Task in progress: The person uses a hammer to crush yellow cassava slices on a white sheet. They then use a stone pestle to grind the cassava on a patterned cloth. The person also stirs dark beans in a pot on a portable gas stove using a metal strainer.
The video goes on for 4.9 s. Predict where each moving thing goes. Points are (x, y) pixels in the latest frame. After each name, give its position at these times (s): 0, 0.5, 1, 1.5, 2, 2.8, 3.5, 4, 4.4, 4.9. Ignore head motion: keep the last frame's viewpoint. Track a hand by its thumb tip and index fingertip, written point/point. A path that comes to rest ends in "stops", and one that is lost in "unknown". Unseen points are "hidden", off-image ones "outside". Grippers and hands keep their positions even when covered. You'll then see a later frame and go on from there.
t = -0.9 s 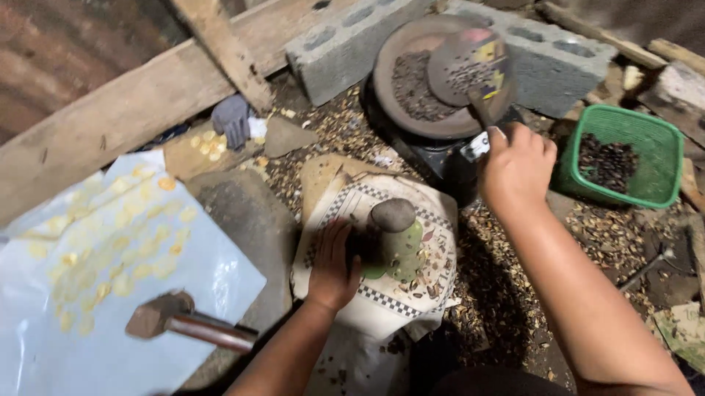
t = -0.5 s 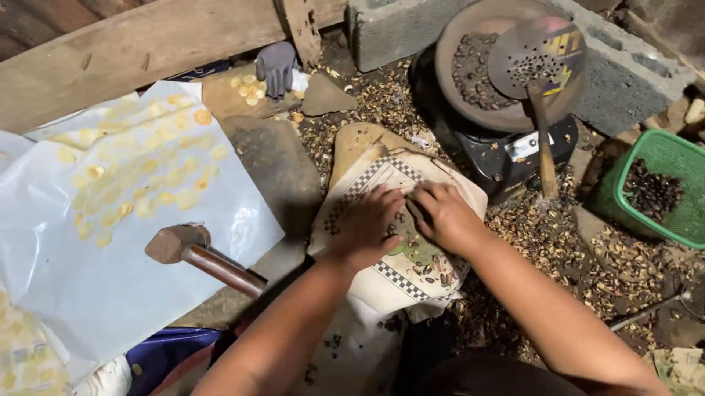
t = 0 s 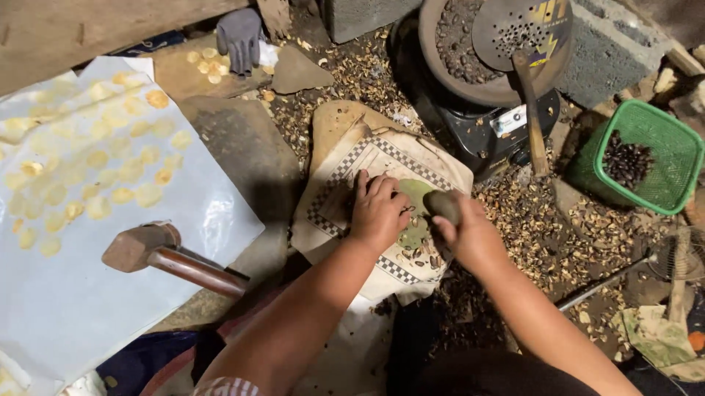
rounded grey stone pestle: (441, 206) (425, 201) (426, 206) (418, 186) (396, 196) (423, 182) (389, 181) (395, 186) (385, 184) (399, 188)
left hand: (406, 217)/(402, 206) (386, 205)/(387, 194) (397, 210)/(396, 190) (382, 199)/(385, 190) (381, 200)/(383, 184) (381, 198)/(382, 187) (375, 193)/(373, 178) (375, 192)/(374, 186) (371, 196)/(369, 180) (379, 194)/(377, 186)
right hand: (435, 218)/(451, 192) (422, 212)/(430, 189) (422, 216)/(431, 191) (415, 200)/(426, 181) (399, 209)/(404, 184) (419, 194)/(434, 178) (396, 196)/(396, 170) (402, 202)/(400, 178) (390, 196)/(390, 171) (402, 203)/(402, 177)

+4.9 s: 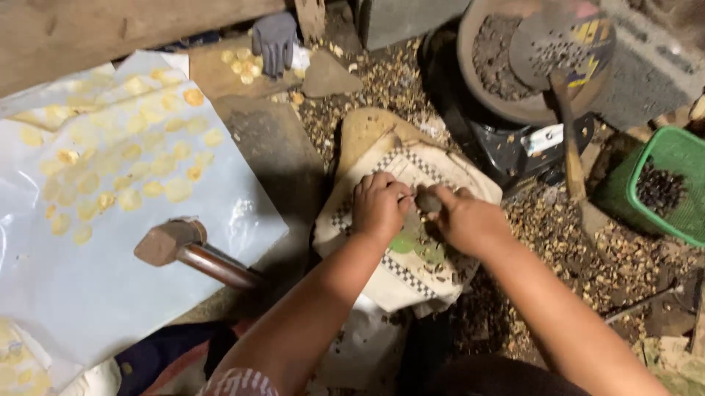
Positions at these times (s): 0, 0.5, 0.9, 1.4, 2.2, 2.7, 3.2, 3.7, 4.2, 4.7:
rounded grey stone pestle: (428, 201) (431, 191) (428, 203) (425, 186) (421, 190) (415, 185) (409, 179) (460, 194) (442, 185) (441, 197)
left hand: (406, 206)/(406, 197) (394, 207)/(394, 196) (405, 205)/(402, 194) (393, 206)/(391, 196) (390, 209)/(395, 195) (392, 200)/(393, 175) (369, 192)/(376, 185) (430, 198)/(436, 177) (405, 232)/(404, 226) (418, 194)/(416, 185)
right hand: (432, 217)/(433, 191) (431, 203)/(439, 184) (432, 219)/(436, 191) (428, 201)/(429, 177) (421, 205)/(428, 182) (419, 204)/(425, 177) (410, 196)/(416, 174) (458, 206)/(470, 181) (441, 204)/(448, 179) (442, 212)/(447, 186)

